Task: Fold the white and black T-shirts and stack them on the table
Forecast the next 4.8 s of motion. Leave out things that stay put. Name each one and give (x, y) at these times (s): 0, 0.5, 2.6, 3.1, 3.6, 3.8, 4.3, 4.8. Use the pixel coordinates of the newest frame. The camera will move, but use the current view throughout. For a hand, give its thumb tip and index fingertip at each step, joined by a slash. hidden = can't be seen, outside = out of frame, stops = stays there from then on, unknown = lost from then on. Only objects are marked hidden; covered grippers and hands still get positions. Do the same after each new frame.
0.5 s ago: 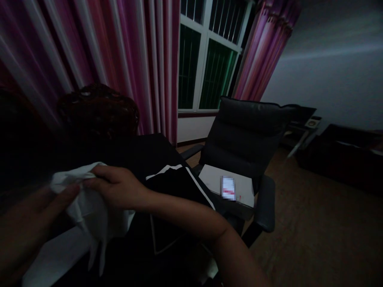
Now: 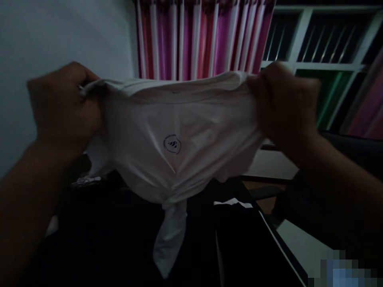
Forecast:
white T-shirt with blue logo: (175, 151) (167, 173) (172, 218) (163, 220) (159, 222) (154, 215) stops
left hand: (97, 91)/(91, 87) (103, 90)/(97, 99) (205, 238)/(202, 242) unknown
right hand: (258, 77)/(250, 96) (223, 110)/(230, 123) (215, 162)/(217, 163) (158, 155)/(159, 157) (156, 178)/(157, 174) (152, 194)/(154, 183) (151, 193)/(161, 180) (155, 187)/(164, 178)

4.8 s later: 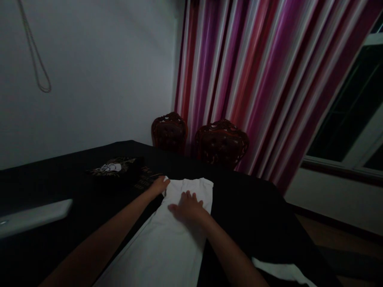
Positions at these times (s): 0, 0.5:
white T-shirt with blue logo: (166, 239) (167, 248)
left hand: (173, 182)/(172, 180) (155, 224)/(166, 212)
right hand: (173, 202)/(185, 191) (183, 192)/(190, 186)

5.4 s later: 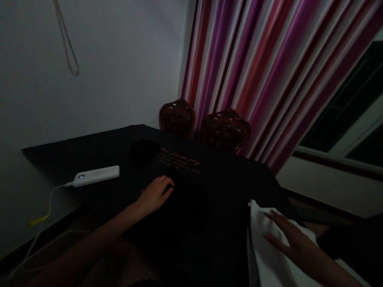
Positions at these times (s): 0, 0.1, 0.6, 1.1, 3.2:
white T-shirt with blue logo: (287, 251) (296, 257) stops
black T-shirt with printed lettering: (171, 203) (170, 202) (171, 206) (188, 217) (203, 171)
left hand: (173, 192)/(174, 191) (186, 233)/(180, 224) (170, 230)/(164, 237) (200, 175)/(195, 179) (197, 130)/(194, 124)
right hand: (262, 231)/(258, 212) (242, 219)/(237, 203) (205, 219)/(206, 212) (219, 195)/(211, 186) (244, 147)/(245, 149)

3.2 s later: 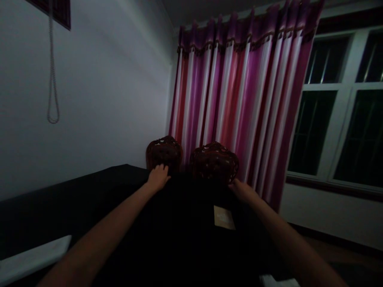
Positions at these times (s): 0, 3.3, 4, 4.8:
black T-shirt with printed lettering: (189, 227) (181, 269) (185, 269) (191, 277)
left hand: (177, 175)/(175, 169) outside (148, 227)/(154, 224) outside
right hand: (232, 187)/(235, 188) (179, 243)/(180, 227) (181, 238)/(184, 224) (209, 202)/(209, 198)

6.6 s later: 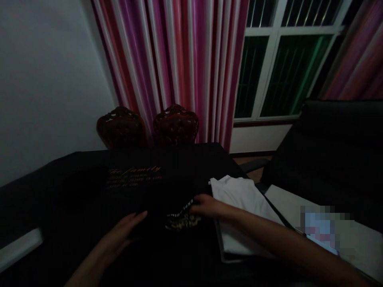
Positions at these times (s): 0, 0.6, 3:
black T-shirt with printed lettering: (172, 209) (245, 205) (232, 192)
plain black garment: (83, 185) (83, 185) (154, 211)
right hand: (190, 210)/(190, 209) (279, 200)/(276, 193) (181, 194)/(181, 190)

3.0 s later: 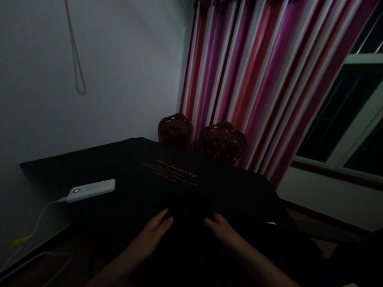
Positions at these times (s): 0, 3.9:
plain black garment: (189, 214) (195, 206)
left hand: (168, 210)/(167, 204) (187, 216)/(195, 206)
right hand: (222, 213)/(220, 208) (218, 190)/(216, 189)

